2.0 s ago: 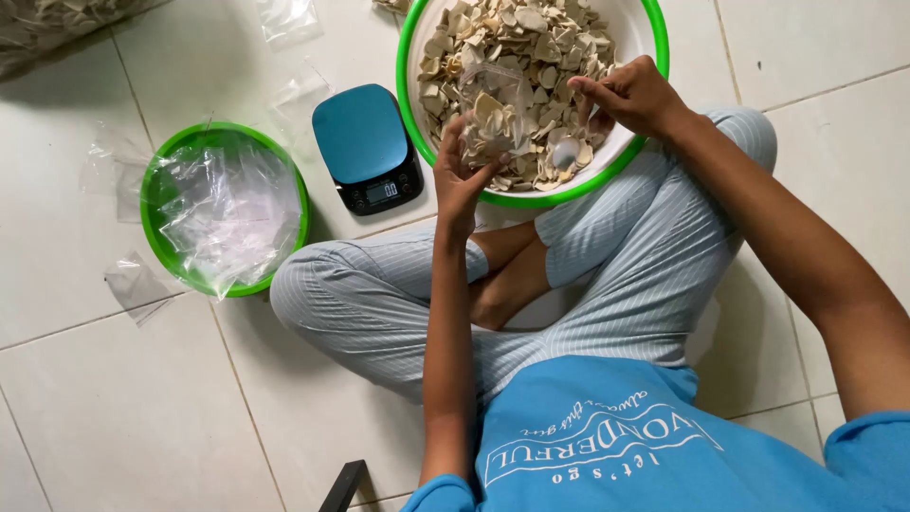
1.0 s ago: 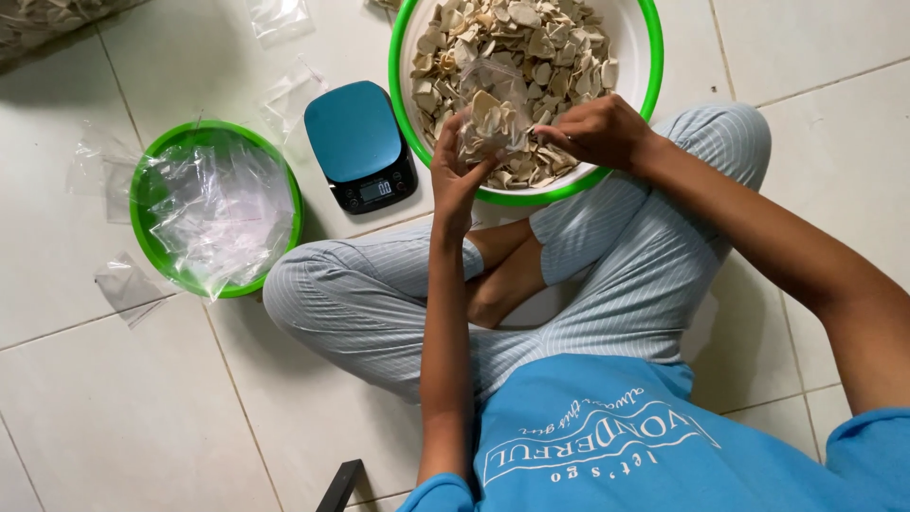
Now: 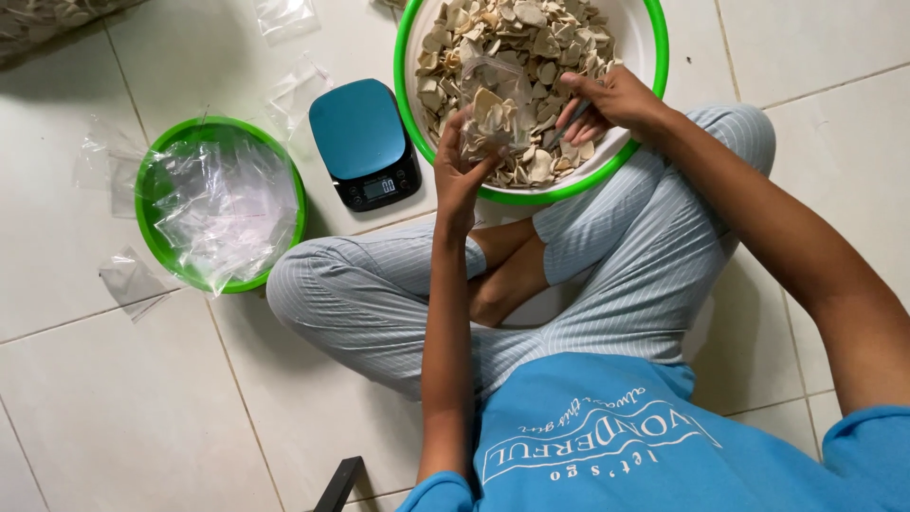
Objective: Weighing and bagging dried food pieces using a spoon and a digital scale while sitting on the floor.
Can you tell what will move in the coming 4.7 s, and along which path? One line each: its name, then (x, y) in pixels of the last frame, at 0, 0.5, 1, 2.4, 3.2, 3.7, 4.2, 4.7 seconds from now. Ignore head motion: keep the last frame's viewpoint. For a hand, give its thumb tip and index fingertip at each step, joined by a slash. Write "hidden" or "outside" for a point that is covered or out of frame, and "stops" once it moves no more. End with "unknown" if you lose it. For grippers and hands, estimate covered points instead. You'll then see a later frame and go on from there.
metal spoon: (574, 115) (594, 40) (525, 105) (622, 9) (622, 10) (623, 11) (619, 13) (605, 21)
clear plastic bag of dried pieces: (493, 114) (493, 114) (499, 115) (354, 127) (365, 131) (353, 133) stops
left hand: (507, 152)/(477, 109) (508, 153)/(477, 106) (513, 155)/(484, 104) (361, 136)/(343, 123) (354, 140)/(312, 129) (355, 180)/(365, 161) (411, 215)/(404, 205) (421, 220)/(408, 209)
right hand: (558, 77)/(559, 123) outside/(607, 28) (555, 78)/(538, 94) outside/(657, 6) outside/(656, 5) outside/(655, 7) outside/(651, 8) outside/(638, 14)

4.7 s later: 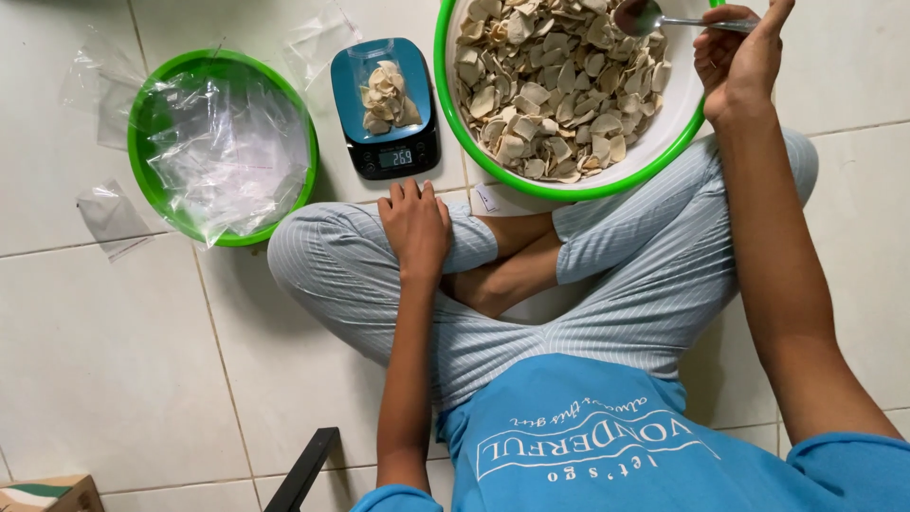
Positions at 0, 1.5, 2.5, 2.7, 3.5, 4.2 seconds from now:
metal spoon: (674, 20) (581, 158) (563, 181) (566, 167) (561, 143) (581, 150)
left hand: (439, 199)/(427, 185) (486, 163)/(487, 179) stops
right hand: outside/(710, 19) (590, 133)/(572, 163) (588, 158)/(549, 176) (593, 128)/(552, 155) (601, 105)/(566, 138) (592, 118)/(568, 145)

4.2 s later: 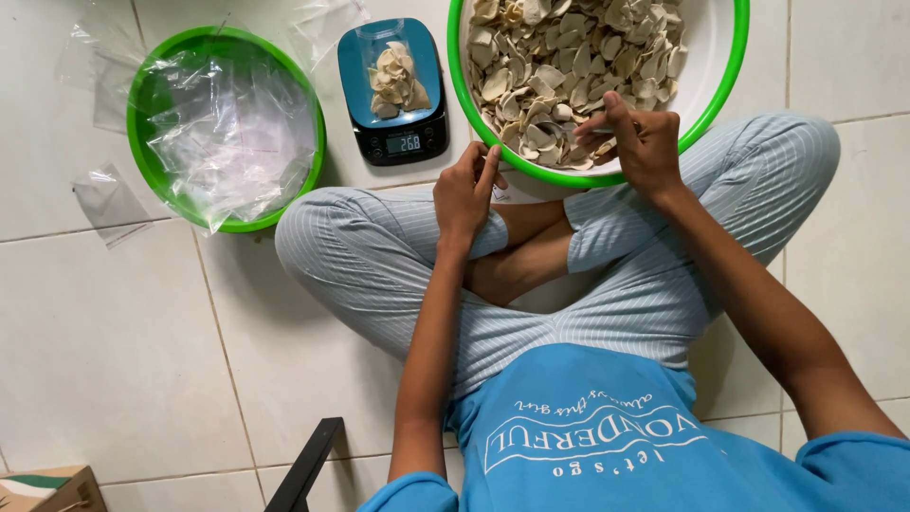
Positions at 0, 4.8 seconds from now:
left hand: (498, 149)/(494, 168) (536, 156)/(524, 199)

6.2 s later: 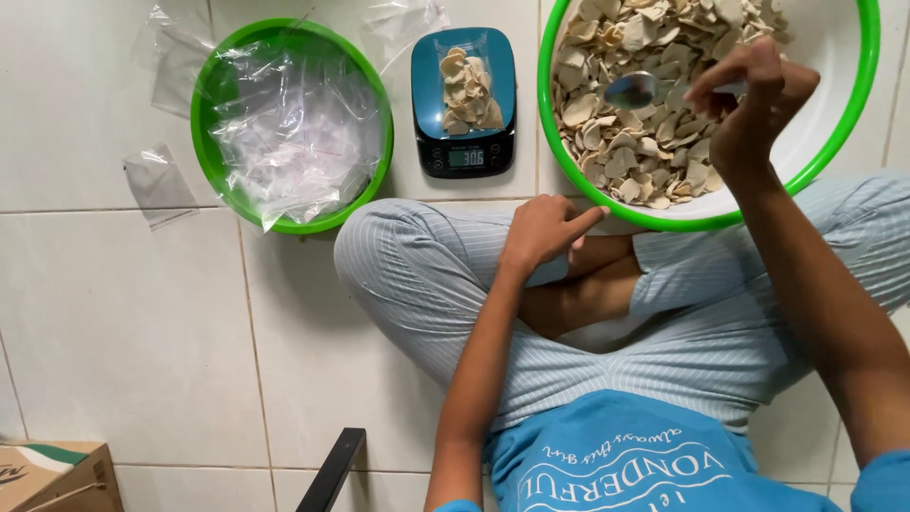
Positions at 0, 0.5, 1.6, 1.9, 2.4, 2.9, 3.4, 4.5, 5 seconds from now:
metal spoon: (674, 90) (702, 80) (696, 75) (685, 76) (681, 77) (686, 80) (683, 83) (780, 86) (790, 321)
clear plastic bag of dried pieces: (466, 87) (465, 91) outside outside outside outside outside stops
small clear plastic bag: hidden hidden hidden hidden hidden hidden hidden (248, 122) (553, 134)
left hand: (605, 209)/(574, 254) (469, 67)/(464, 39) outside outside outside outside outside (276, 107)/(268, 113) (577, 145)/(529, 118)
right hand: (770, 50)/(697, 88) (816, 31)/(738, 78) (783, 23)/(709, 70) (769, 27)/(700, 73) (765, 30)/(699, 76) (770, 31)/(701, 79) (769, 34)/(703, 77) (905, 121)/(773, 107) (807, 334)/(681, 279)

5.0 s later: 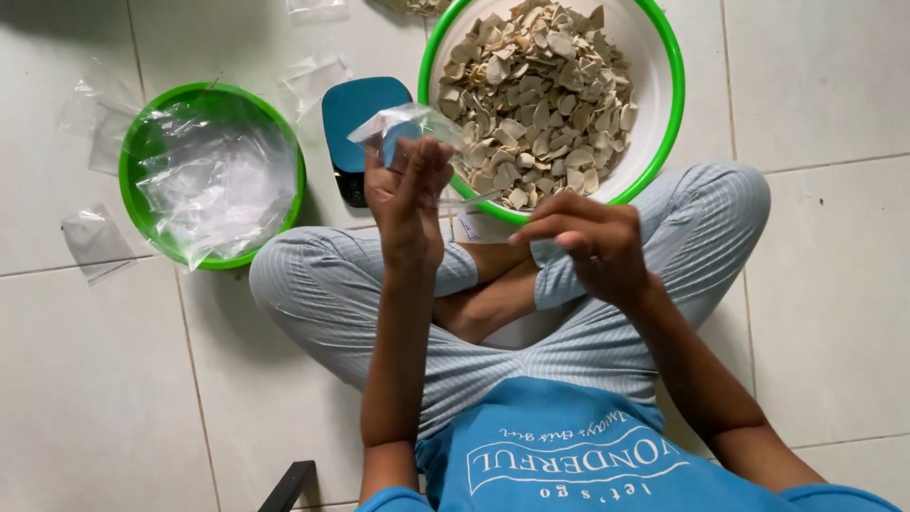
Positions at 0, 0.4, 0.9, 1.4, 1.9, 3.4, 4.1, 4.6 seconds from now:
metal spoon: (580, 247) (574, 281) (558, 272) (568, 285) hidden (559, 159) (553, 177) (563, 164)
small clear plastic bag: (412, 138) (457, 161) (505, 194) (475, 196) (538, 236) (462, 172) stops
left hand: (428, 143)/(394, 129) (473, 188)/(423, 159) (526, 213)/(504, 176) (494, 230)/(488, 178) (453, 212)/(501, 206) (439, 148)/(440, 165) stops
right hand: (576, 248)/(518, 234) (597, 215)/(522, 216) (590, 213)/(516, 205) (542, 243)/(494, 203) (501, 258)/(459, 219) (580, 170)/(562, 154) (583, 190)/(557, 180) (600, 179)/(569, 159)

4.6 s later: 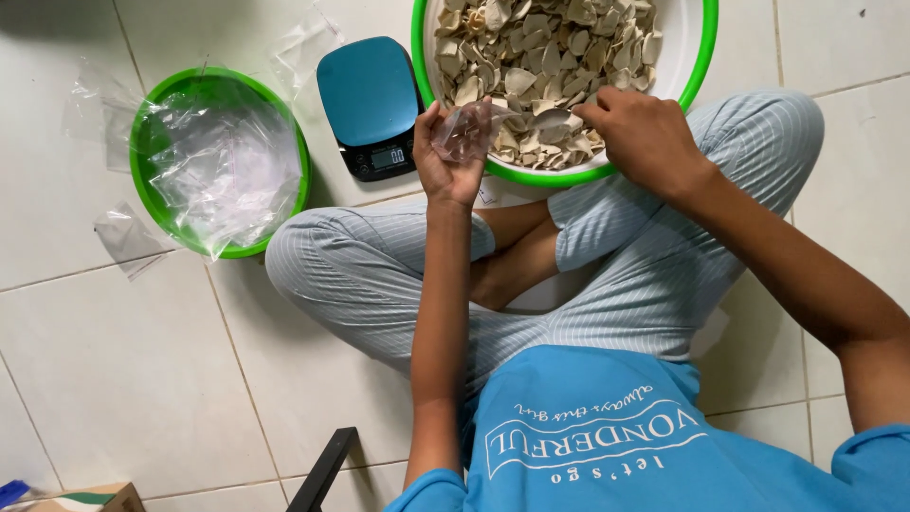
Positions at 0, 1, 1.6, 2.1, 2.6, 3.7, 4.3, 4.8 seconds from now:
metal spoon: (572, 112) (580, 142) (585, 120) (603, 53) outside (577, 135) (566, 135) (579, 129)
small clear plastic bag: (468, 131) (469, 130) (472, 126) (488, 109) (481, 106) stops
left hand: (437, 105)/(440, 125) (436, 105)/(441, 123) (440, 104)/(441, 119) (466, 101)/(468, 118) (451, 108)/(463, 106) (457, 107)/(462, 111) (458, 102)/(464, 108) (450, 105)/(465, 94)
right hand: (614, 125)/(579, 107) (591, 144)/(568, 146) (602, 114)/(575, 121) (631, 51)/(595, 57) outside/(682, 10) (585, 137)/(574, 135) (579, 146)/(563, 132) (597, 124)/(574, 133)

